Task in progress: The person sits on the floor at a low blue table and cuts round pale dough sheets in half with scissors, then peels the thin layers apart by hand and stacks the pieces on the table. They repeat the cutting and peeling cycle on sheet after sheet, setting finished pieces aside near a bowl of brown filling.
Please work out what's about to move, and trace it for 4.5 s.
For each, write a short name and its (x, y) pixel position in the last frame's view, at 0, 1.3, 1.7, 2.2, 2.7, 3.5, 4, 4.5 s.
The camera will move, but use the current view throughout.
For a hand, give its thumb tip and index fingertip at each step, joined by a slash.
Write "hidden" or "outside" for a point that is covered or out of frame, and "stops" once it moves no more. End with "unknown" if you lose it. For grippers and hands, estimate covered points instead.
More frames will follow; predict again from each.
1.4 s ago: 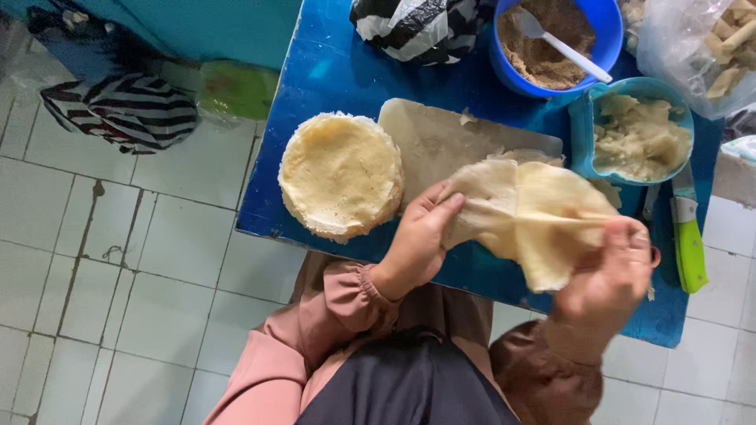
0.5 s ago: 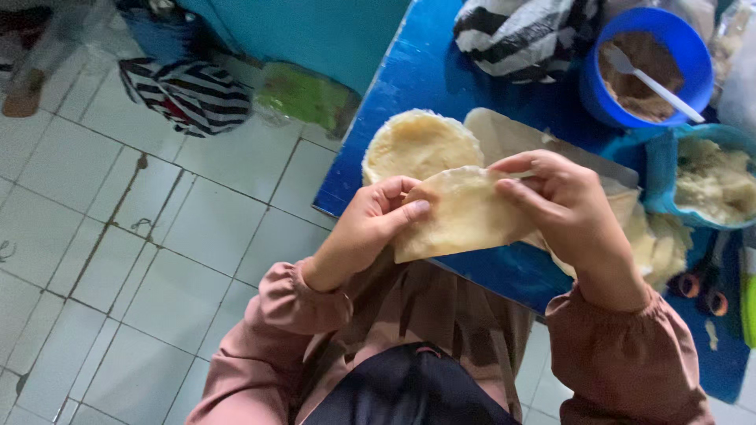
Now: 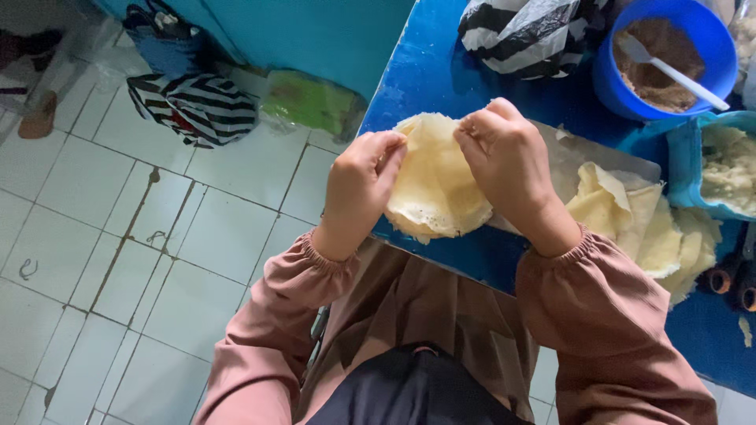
thick stack of round dough sheets: (435, 189) (435, 189) (435, 189) (435, 189) (435, 189) (435, 189) (435, 189) (422, 181)
thin round dough sheet: (605, 204) (605, 204) (589, 210) (520, 202) (439, 175) (428, 174) hidden hidden
pile of loose folded dough sheets: (656, 236) (656, 236) (656, 236) (656, 236) (656, 236) (656, 236) (638, 231) (669, 264)
left hand: (402, 148)/(401, 142) (394, 142)/(391, 119) (445, 191)/(439, 144) (512, 217)/(519, 168) (411, 154)/(412, 154) (454, 183)/(452, 139) (389, 158)/(360, 116) (395, 174)/(369, 154)
right hand: (461, 138)/(465, 135) (417, 257)/(414, 201) (589, 216)/(612, 200) (547, 195)/(535, 191) (469, 150)/(468, 155) (527, 223)/(546, 200) (579, 270)/(587, 250) (670, 306)/(734, 294)

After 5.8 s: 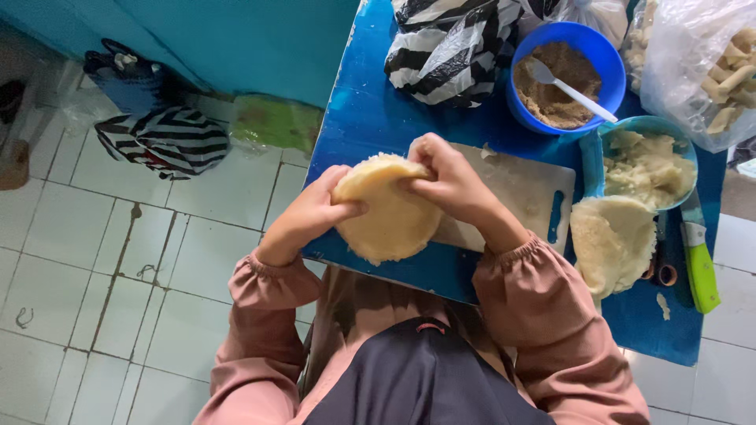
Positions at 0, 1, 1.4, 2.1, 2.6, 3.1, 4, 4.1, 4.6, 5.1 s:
thick stack of round dough sheets: (387, 209) (458, 181) stops
green-handled knife: (695, 242) (695, 242) (695, 242) (695, 242) (695, 242) (652, 280) (475, 219) (475, 219) (473, 217) (469, 216)
left hand: (365, 208)/(365, 185) (401, 174)/(404, 138) (412, 234)/(415, 222) (463, 199)/(474, 171) (483, 210)/(472, 154) (456, 210)/(437, 155) (385, 167)/(381, 120) (382, 154)/(379, 102) (484, 70)/(494, 11) (514, 71)/(522, 3)
right hand: (403, 185)/(412, 167) (443, 230)/(443, 213) (448, 229)/(447, 213) (492, 242)/(493, 228) (694, 275)/(715, 255) (630, 310)/(653, 286) (474, 263)/(484, 213) (474, 261)/(484, 212) (474, 258)/(482, 208) (467, 266)/(479, 215)

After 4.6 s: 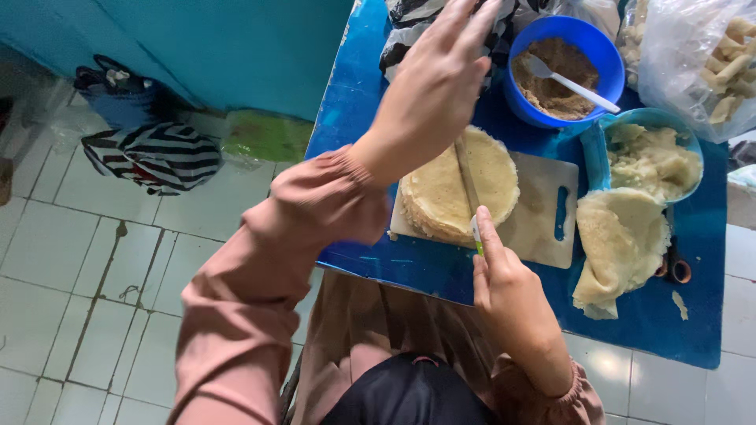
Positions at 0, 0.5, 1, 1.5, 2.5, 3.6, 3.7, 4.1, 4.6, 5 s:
green-handled knife: (475, 216) (471, 205) (471, 201) (474, 204) (478, 223) (489, 288) stops
left hand: (482, 62)/(490, 1) (510, 69)/outside (491, 109)/(494, 46) (485, 110)/(493, 55) (463, 234)/(454, 168) (460, 236)/(450, 169) (461, 235)/(450, 166) (558, 192)/(595, 140) (556, 199)/(579, 148) (547, 204)/(571, 155)
right hand: (478, 261)/(485, 207) (471, 269)/(482, 215) (461, 285)/(471, 226) (465, 294)/(475, 237) (466, 267)/(487, 231) (480, 324)/(497, 302) (480, 322)/(497, 301) (484, 317)/(498, 299) (479, 328)/(496, 312) (479, 329)/(495, 314)

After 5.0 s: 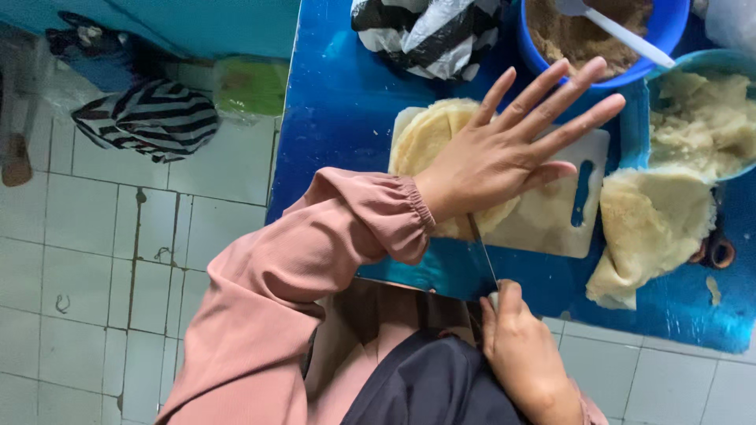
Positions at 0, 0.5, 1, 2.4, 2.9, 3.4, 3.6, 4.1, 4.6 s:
green-handled knife: (493, 279) (493, 278) (496, 236) (486, 206) (477, 208) (474, 210) (477, 205) (627, 283) (754, 236)
left hand: (566, 181)/(601, 118) (462, 179)/(444, 116) (463, 183)/(439, 121) (528, 19)/outside (523, 30)/outside (520, 20)/outside (464, 111)/(483, 36) (432, 183)/(411, 127) (423, 177)/(384, 156)
right hand: (486, 303)/(503, 287) (488, 289)/(506, 271) (494, 244)/(513, 226) (485, 217)/(514, 215) (483, 227)/(509, 223) (479, 224)/(503, 218) (473, 212)/(492, 204) (569, 270)/(595, 255) (721, 232)/outside

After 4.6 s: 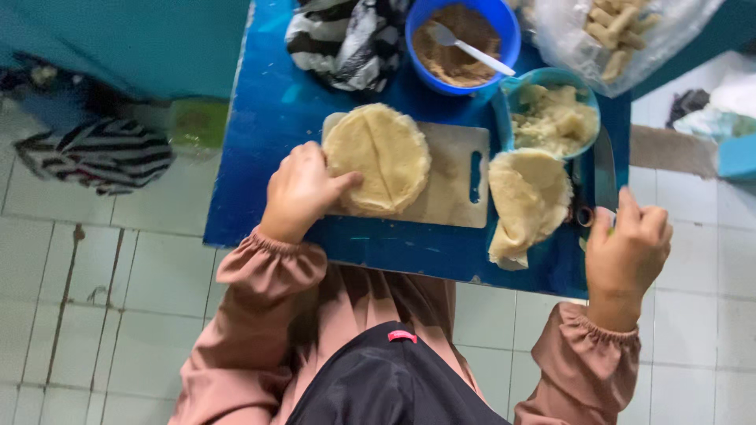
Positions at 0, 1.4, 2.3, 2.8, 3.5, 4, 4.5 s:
thick stack of round dough sheets: (376, 159) (363, 165) (358, 172) (363, 176) (362, 175) (355, 181) (354, 175)
black and orange scissors: (579, 205) (431, 292) (392, 253) (397, 254) (397, 246) (392, 249) (386, 248)
left hand: (356, 179)/(321, 162) (360, 188)/(359, 152) (364, 198)/(355, 152) (369, 189)/(360, 151) (370, 193)/(369, 158) (358, 159)/(368, 164) (356, 173)/(370, 158)
right hand: (596, 216)/(617, 200) (441, 326)/(431, 300) (396, 280)/(398, 265) (404, 283)/(406, 266) (408, 272)/(410, 258) (402, 278)/(405, 261) (397, 280)/(398, 263)

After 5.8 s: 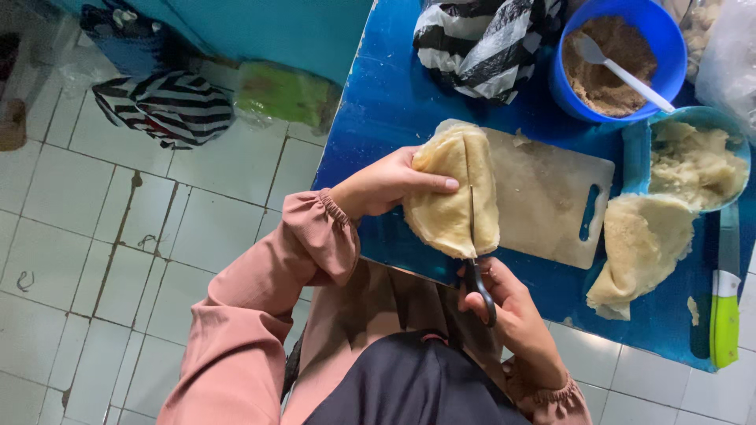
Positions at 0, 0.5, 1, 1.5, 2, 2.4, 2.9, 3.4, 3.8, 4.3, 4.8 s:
black and orange scissors: (475, 273) (482, 275) (476, 265) (479, 263) (477, 265) (479, 257) (485, 252) (484, 250) (489, 249) (486, 245) (488, 236)
left hand: (453, 186)/(468, 164) (455, 187)/(469, 168) (456, 190)/(470, 162) (459, 179)/(471, 157) (457, 188)/(472, 157) (461, 189)/(474, 153) (460, 175)/(475, 147) (461, 183)/(478, 162) (461, 173)/(476, 151) (459, 166)/(476, 153) (460, 159)/(477, 147)
right hand: (467, 297)/(462, 271) (469, 299)/(474, 282) (464, 290)/(462, 266) (464, 288)/(467, 262) (468, 292)/(485, 269) (465, 279)/(490, 267) (473, 274)/(502, 272) (469, 274)/(495, 264) (479, 273)/(508, 271) (473, 273)/(502, 259) (478, 262)/(502, 257)

